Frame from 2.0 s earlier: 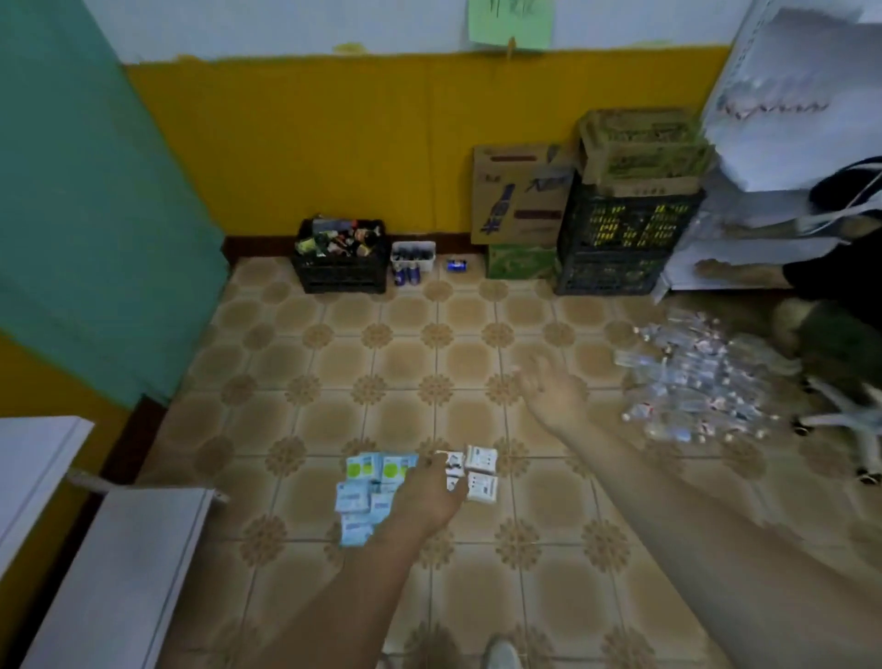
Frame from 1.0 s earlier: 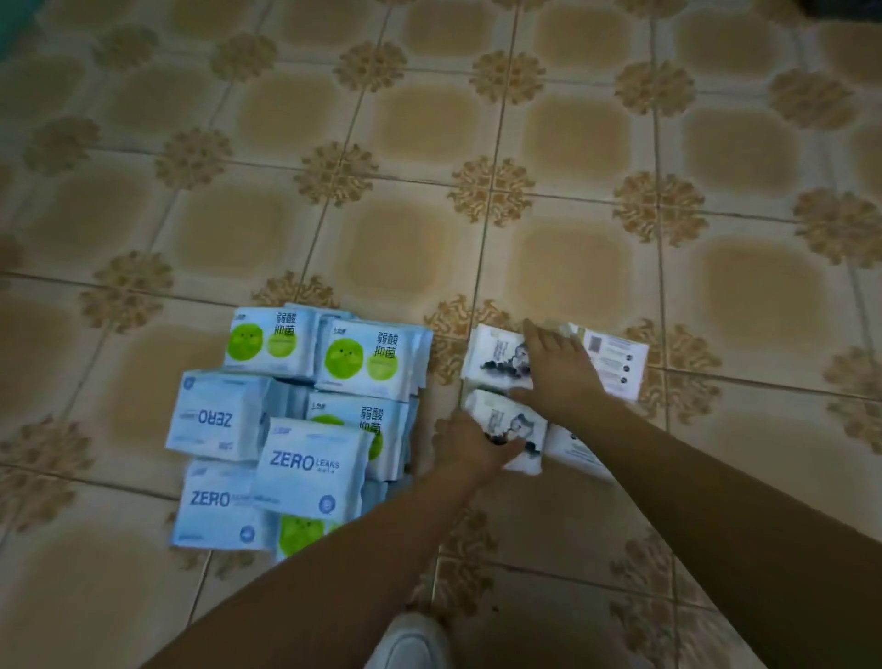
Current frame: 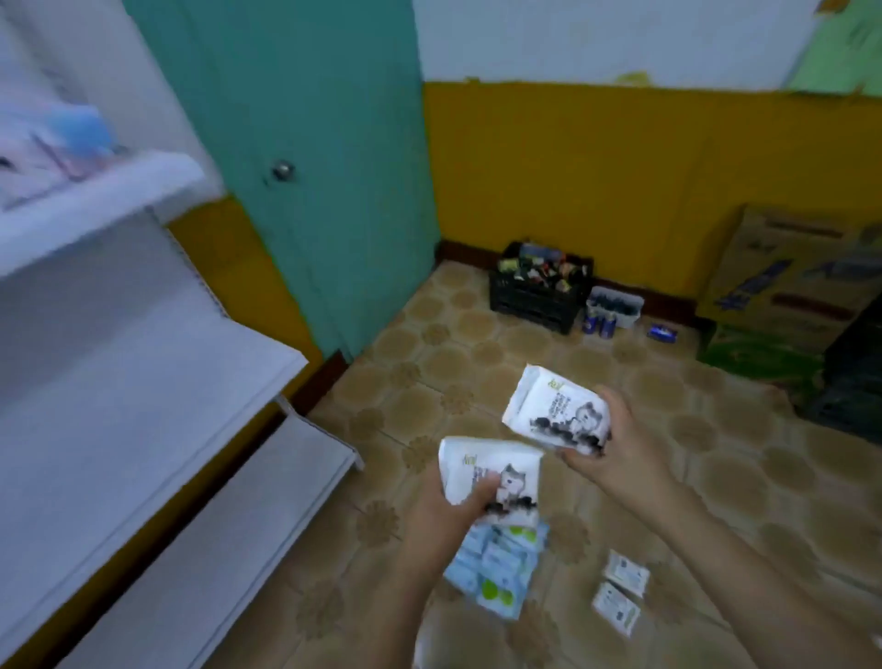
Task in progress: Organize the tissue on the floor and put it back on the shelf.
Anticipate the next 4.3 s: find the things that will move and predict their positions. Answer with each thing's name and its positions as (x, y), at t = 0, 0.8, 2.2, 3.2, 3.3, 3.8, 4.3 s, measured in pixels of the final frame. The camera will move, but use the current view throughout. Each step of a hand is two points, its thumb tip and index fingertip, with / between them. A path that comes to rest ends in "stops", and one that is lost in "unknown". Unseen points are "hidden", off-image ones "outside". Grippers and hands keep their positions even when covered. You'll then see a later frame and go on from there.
white tissue pack with cat print: (491, 477) outside outside outside outside stops
white tissue pack with cat print: (558, 411) outside outside outside stops
left hand: (502, 475)/(480, 457) outside outside outside outside outside outside
right hand: (560, 454)/(580, 397) outside outside outside outside outside outside

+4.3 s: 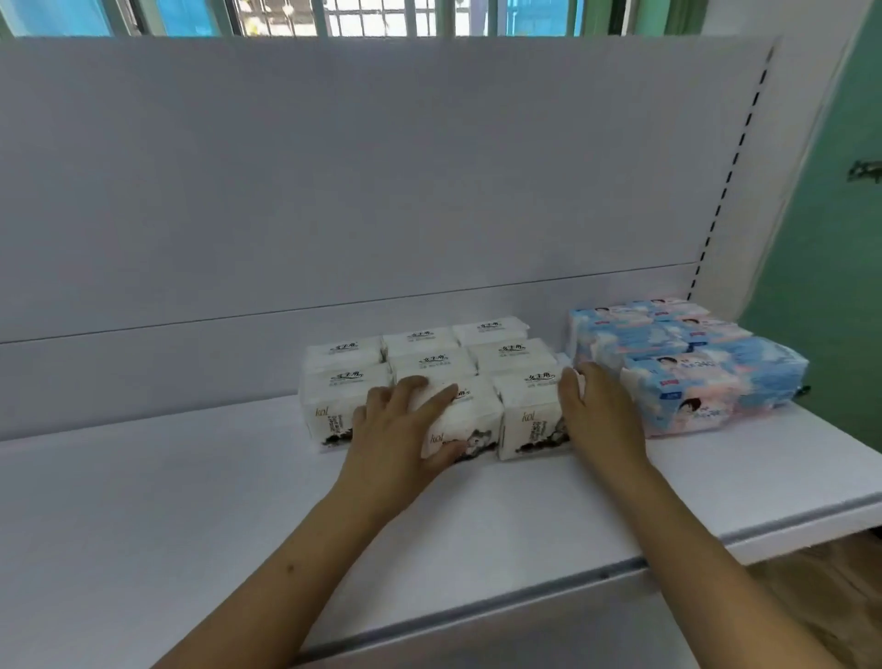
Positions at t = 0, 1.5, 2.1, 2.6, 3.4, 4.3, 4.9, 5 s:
white tissue pack with barcode: hidden outside outside outside hidden hidden (255, 624) (286, 554)
white tissue pack with barcode: hidden outside outside outside hidden hidden (505, 622) (493, 563)

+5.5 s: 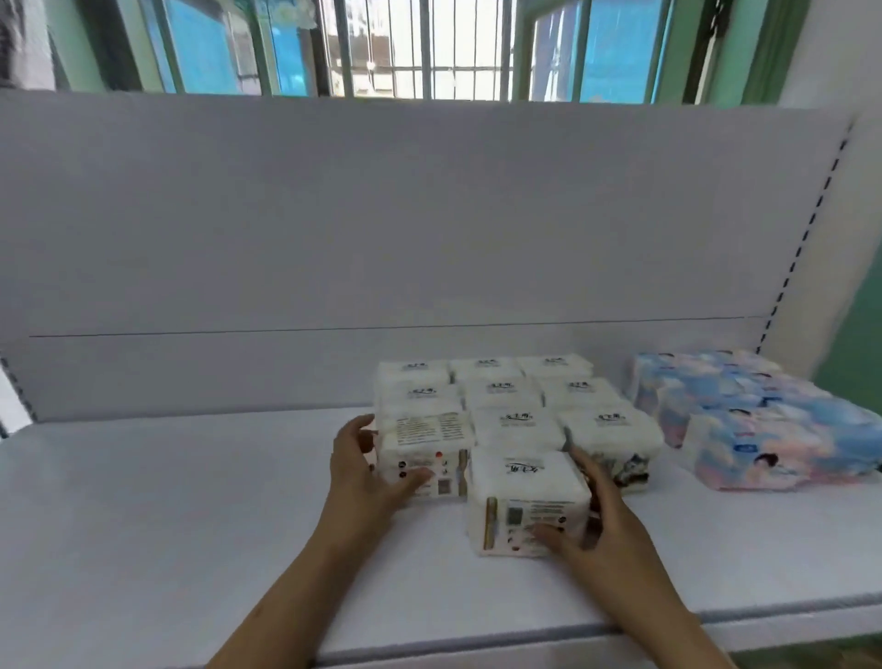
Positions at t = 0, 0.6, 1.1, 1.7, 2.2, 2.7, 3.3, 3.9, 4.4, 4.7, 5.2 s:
white tissue pack with barcode: (425, 452) (427, 437) hidden hidden hidden hidden hidden hidden hidden outside hidden
white tissue pack with barcode: (528, 501) (440, 503) (448, 501) (458, 499) stops
left hand: (431, 476)/(380, 416) (397, 448)/(396, 422) (490, 498)/(489, 426) unknown
right hand: (534, 524)/(568, 447) (443, 527)/(470, 458) (589, 505)/(620, 460) unknown

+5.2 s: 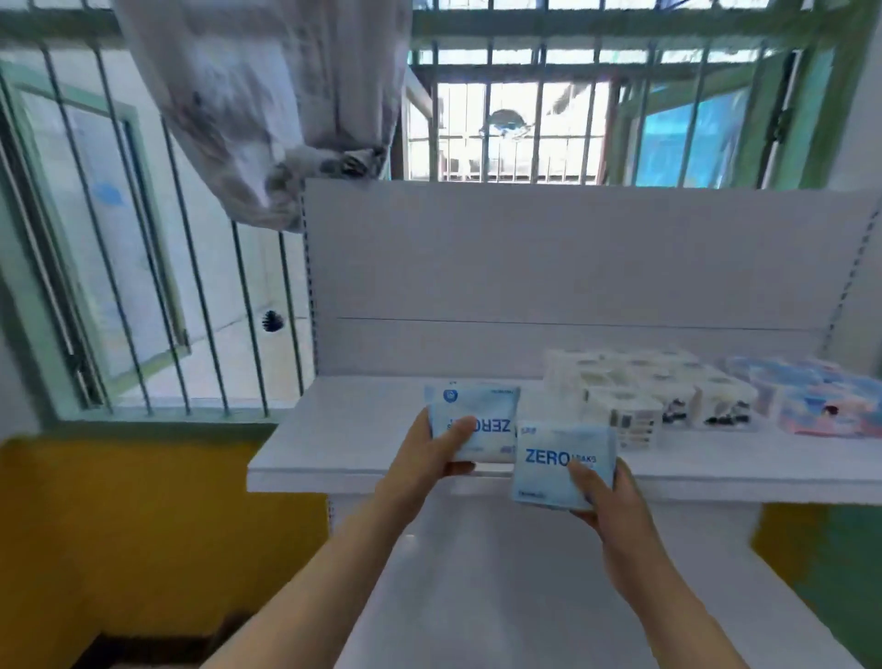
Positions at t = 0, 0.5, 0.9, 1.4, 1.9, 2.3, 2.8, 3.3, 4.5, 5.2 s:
blue ZERO tissue pack: (473, 421) (323, 367) (314, 355) (323, 348) (315, 340) (362, 368) stops
blue ZERO tissue pack: (562, 465) (404, 392) (384, 354) (390, 361) stops
left hand: (473, 420)/(472, 411) (329, 369)/(328, 367) (314, 357)/(311, 357) (330, 358)/(320, 353) (334, 346)/(312, 321) (448, 359)/(458, 341) (711, 599)/(727, 563) outside outside outside
right hand: (569, 467)/(574, 450) (407, 383)/(411, 379) (383, 345)/(391, 342) (390, 355)/(400, 347) (398, 357)/(423, 338) (484, 317)/(512, 310) (824, 452)/outside outside outside outside

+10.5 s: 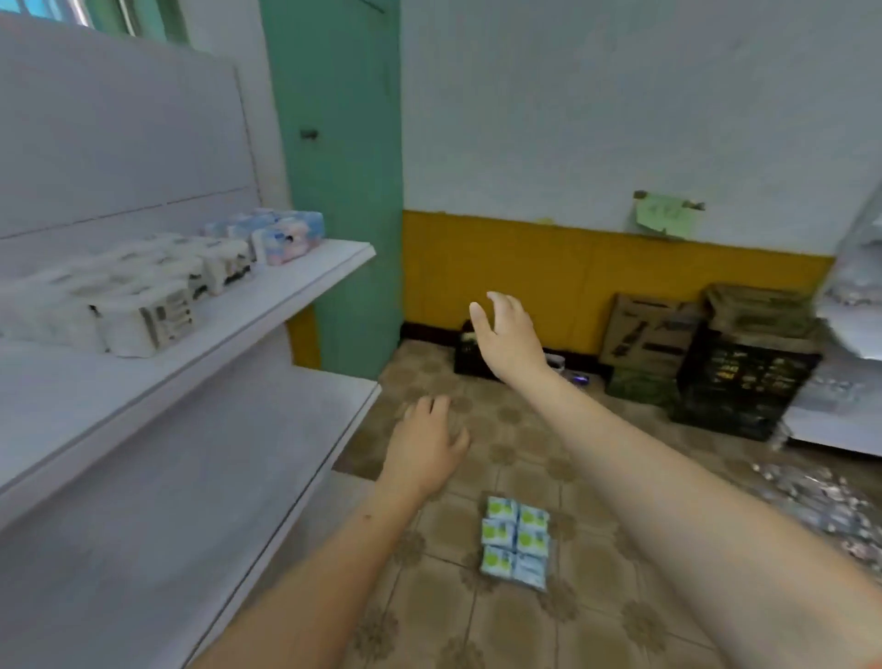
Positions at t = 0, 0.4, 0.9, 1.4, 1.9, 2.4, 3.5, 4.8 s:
tissue pack with green circles: (532, 542) (532, 542) (532, 542) (532, 542) (534, 537) (537, 540) (474, 350) outside
tissue pack with green circles: (533, 519) (533, 519) (533, 519) (533, 519) (533, 519) (537, 510) (515, 311) outside
left hand: (466, 425)/(450, 405) (586, 442)/(566, 431) (582, 446)/(562, 438) (556, 438)/(537, 433) (533, 522)/(518, 539) (536, 524)/(538, 540) (501, 344)/(484, 339) outside
right hand: (473, 304)/(489, 294) (613, 349)/(614, 352) (617, 382)/(621, 383) (583, 380)/(586, 376) (547, 493)/(548, 482) (546, 515)/(546, 508) (535, 306)/(518, 303) outside

